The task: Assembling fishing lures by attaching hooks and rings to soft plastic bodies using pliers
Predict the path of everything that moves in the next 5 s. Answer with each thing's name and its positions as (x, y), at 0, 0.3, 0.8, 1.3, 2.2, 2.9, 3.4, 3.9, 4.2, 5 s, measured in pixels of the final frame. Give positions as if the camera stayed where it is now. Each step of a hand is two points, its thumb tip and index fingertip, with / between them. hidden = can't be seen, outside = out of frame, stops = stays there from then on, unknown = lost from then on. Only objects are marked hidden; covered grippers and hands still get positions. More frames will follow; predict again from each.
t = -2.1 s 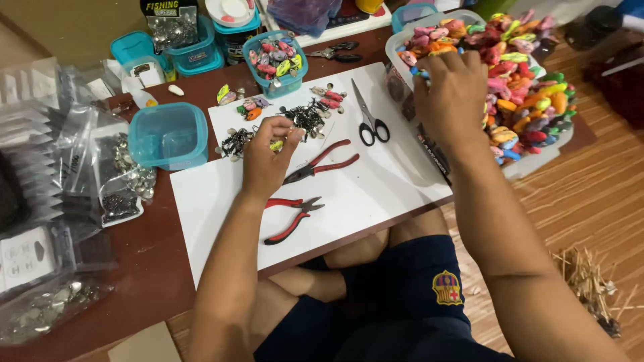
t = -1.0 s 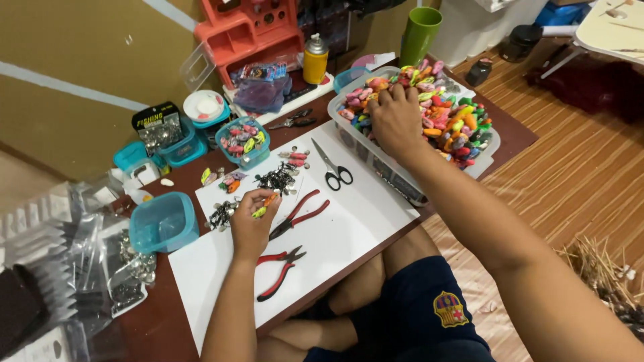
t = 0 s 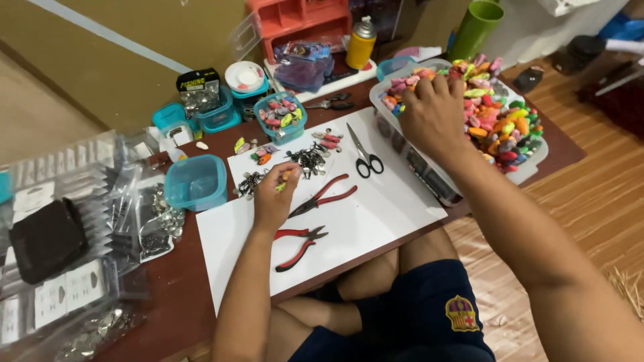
left hand: (300, 173)/(299, 166) (306, 180)/(304, 173) (303, 176)/(300, 170) (307, 185)/(300, 179) (383, 153)/(378, 141) (477, 162)/(482, 134) (459, 158)/(469, 134) (484, 141)/(486, 116) (495, 135)/(499, 124) (484, 134)/(482, 128)
right hand: (410, 107)/(407, 95) (352, 157)/(347, 150) (326, 185)/(323, 181) (335, 183)/(331, 177) (486, 143)/(489, 137) (521, 136)/(530, 128) (518, 145)/(525, 134) (514, 141)/(523, 128) (506, 138)/(519, 123) (519, 129)/(540, 110)

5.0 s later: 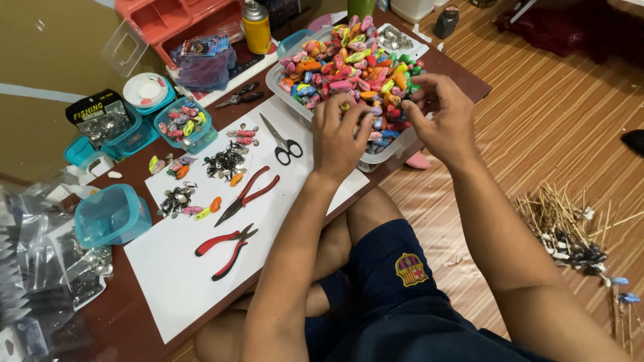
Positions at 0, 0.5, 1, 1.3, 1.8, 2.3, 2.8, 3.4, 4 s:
left hand: (372, 114)/(368, 109) (354, 106)/(343, 77) (353, 112)/(330, 82) (354, 111)/(327, 83) (354, 116)/(333, 81) (360, 114)/(339, 79) (356, 123)/(337, 88) (345, 107)/(339, 78) (334, 99)/(320, 77)
right hand: (405, 102)/(415, 80) (389, 101)/(390, 82) (378, 86)/(377, 72) (369, 87)/(368, 71) (357, 92)/(360, 85) (366, 88)/(364, 67) (375, 83)/(372, 67) (377, 91)/(376, 84) (377, 82)/(373, 72)

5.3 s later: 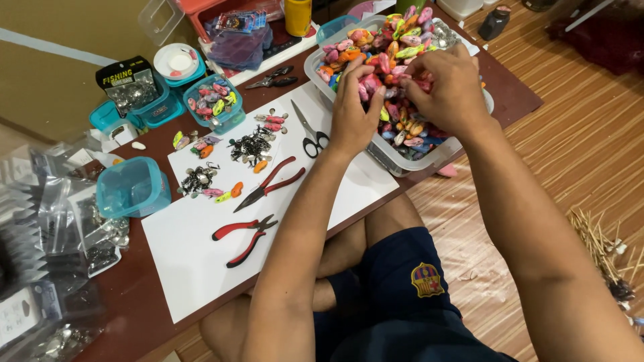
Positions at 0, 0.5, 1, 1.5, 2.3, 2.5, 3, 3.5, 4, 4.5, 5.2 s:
bright pink lure body: hidden hidden hidden hidden hidden (400, 70) (372, 70) (312, 112) (245, 173) (223, 170) (210, 174)
pink and red lure body: hidden hidden hidden hidden hidden hidden hidden (365, 119) (257, 165) (241, 178) (233, 192)
left hand: (382, 91)/(372, 71) (376, 80)/(366, 61) (389, 92)/(369, 60) (392, 93)/(401, 55) (400, 89)/(398, 80) (401, 84)/(394, 68) (382, 76)/(374, 62) (316, 117)/(310, 107) (243, 173)/(238, 161) (226, 174)/(221, 159) (216, 176)/(210, 165)
right hand: (409, 82)/(415, 76) (425, 75)/(432, 67) (436, 77)/(441, 69) (423, 83)/(431, 77) (432, 73)/(440, 63) (428, 78)/(434, 66) (418, 72)/(422, 64) (363, 104)/(368, 99) (270, 169)/(271, 160) (253, 183)/(257, 178) (264, 154)/(259, 147)

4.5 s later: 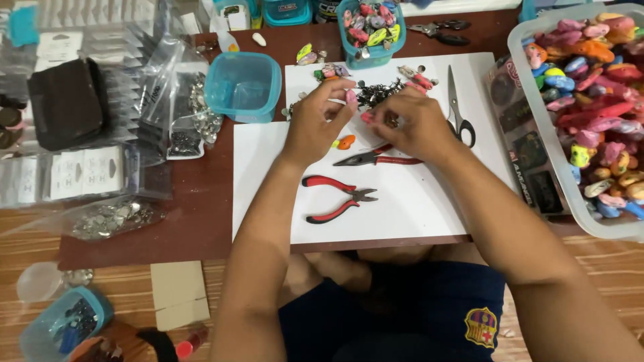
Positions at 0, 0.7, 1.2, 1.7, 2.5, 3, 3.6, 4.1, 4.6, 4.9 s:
light orange lure body: (381, 117) (381, 117) (381, 117) (371, 128) stops
bright pink lure body: (351, 99) (337, 97) (337, 97) (336, 98) (336, 98) (321, 88) (335, 95) (337, 95) (337, 95) (342, 99)
pink and red lure body: (367, 118) (353, 130) stops
red lure with spinner: (416, 87) (416, 87) (416, 87) (416, 87) (416, 87) (416, 87) (409, 87) (403, 86) (417, 69) (410, 72)
salmon pink lure with spinner: (423, 80) (423, 80) (423, 80) (423, 80) (423, 80) (423, 80) (400, 86) hidden hidden hidden
beige lure with spinner: (406, 71) (406, 71) (406, 71) (406, 71) (406, 71) (406, 71) (390, 73) (398, 69) (420, 52) (417, 58)
left hand: (353, 106)/(355, 85) (341, 103)/(343, 87) (342, 105)/(339, 86) (340, 107)/(339, 85) (341, 107)/(340, 89) (327, 95)/(324, 80) (341, 102)/(339, 88) (342, 104)/(340, 88) (342, 104)/(341, 90) (346, 107)/(346, 91)
right hand: (370, 126)/(378, 122) (397, 97)/(398, 86) (401, 129)/(393, 119) (386, 132)/(378, 119) (421, 95)/(419, 84) (425, 97)/(421, 86) (409, 101)/(390, 72) (409, 99)/(401, 72) (422, 77)/(417, 62) (418, 78)/(414, 62)

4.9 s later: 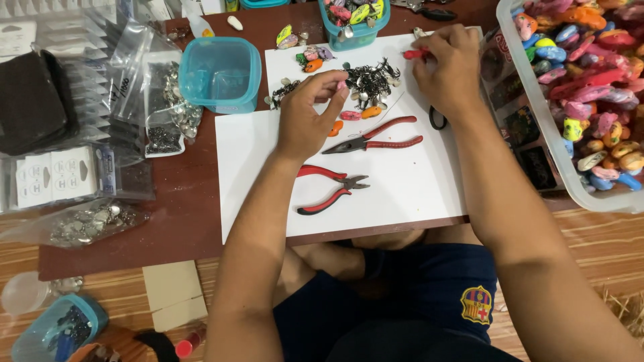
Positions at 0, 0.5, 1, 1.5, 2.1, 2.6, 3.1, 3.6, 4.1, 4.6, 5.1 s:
bright pink lure body: (341, 85) (344, 85) (343, 87) (338, 87) (336, 100) (315, 92) (319, 97) (327, 94) (330, 99) (329, 101) (327, 103)
red-handled needle-nose pliers: (361, 143) (361, 143) (361, 143) (361, 143) (361, 143) (366, 147) (371, 162) stops
black hook with spinner blade: hidden hidden hidden hidden hidden hidden hidden (397, 97) (362, 104) (401, 81) (370, 106)
left hand: (346, 93)/(345, 76) (350, 94)/(349, 78) (351, 92)/(352, 75) (341, 92)/(345, 82) (355, 99)/(360, 97) (341, 88)/(340, 83) (351, 92)/(349, 91) (357, 91)/(357, 87) (362, 102)/(361, 89) (356, 98)/(358, 81) (353, 98)/(355, 85)
right hand: (422, 60)/(417, 43) (414, 66)/(415, 67) (411, 60)/(409, 57) (413, 53)/(414, 49) (379, 106)/(381, 90) (384, 147)/(372, 138) (363, 152)/(362, 142) (397, 98)/(395, 95) (371, 109)/(372, 104) (410, 71)/(405, 62) (443, 93)/(425, 88)

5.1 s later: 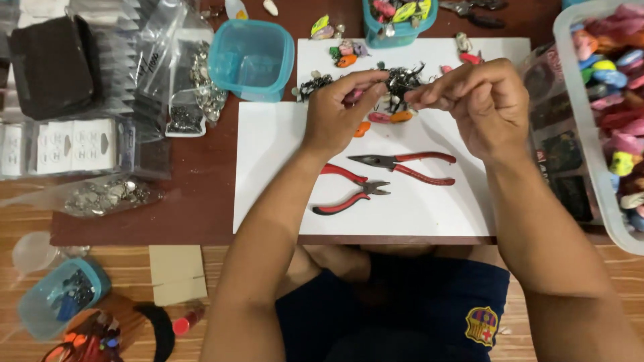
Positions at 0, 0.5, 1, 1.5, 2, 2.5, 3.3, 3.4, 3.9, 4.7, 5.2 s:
bright pink lure body: (354, 96) (352, 99) (353, 100) (364, 106) (367, 102) (360, 105) (350, 90) (351, 87) (378, 77) (373, 82) (384, 94)
black hook with spinner blade: (401, 103) (389, 104) (389, 104) (401, 103) (395, 103) (400, 100) (451, 86) (447, 88) (431, 100) (398, 103) (392, 107)
left hand: (382, 92)/(386, 79) (380, 96)/(385, 83) (379, 94)/(383, 83) (394, 112)/(387, 71) (386, 105)/(391, 104) (392, 110)/(397, 97) (377, 101)/(379, 70) (355, 93)/(368, 62) (379, 92)/(380, 63) (357, 87)/(371, 64) (370, 98)/(385, 78)
right hand: (482, 97)/(462, 90) (453, 109)/(438, 105) (448, 115)/(436, 109) (402, 107)/(397, 97) (401, 108)/(408, 102) (403, 109)/(411, 99) (451, 89)/(471, 82) (473, 75)/(488, 74) (429, 93)/(430, 85) (402, 106)/(405, 95) (395, 110)/(402, 105)

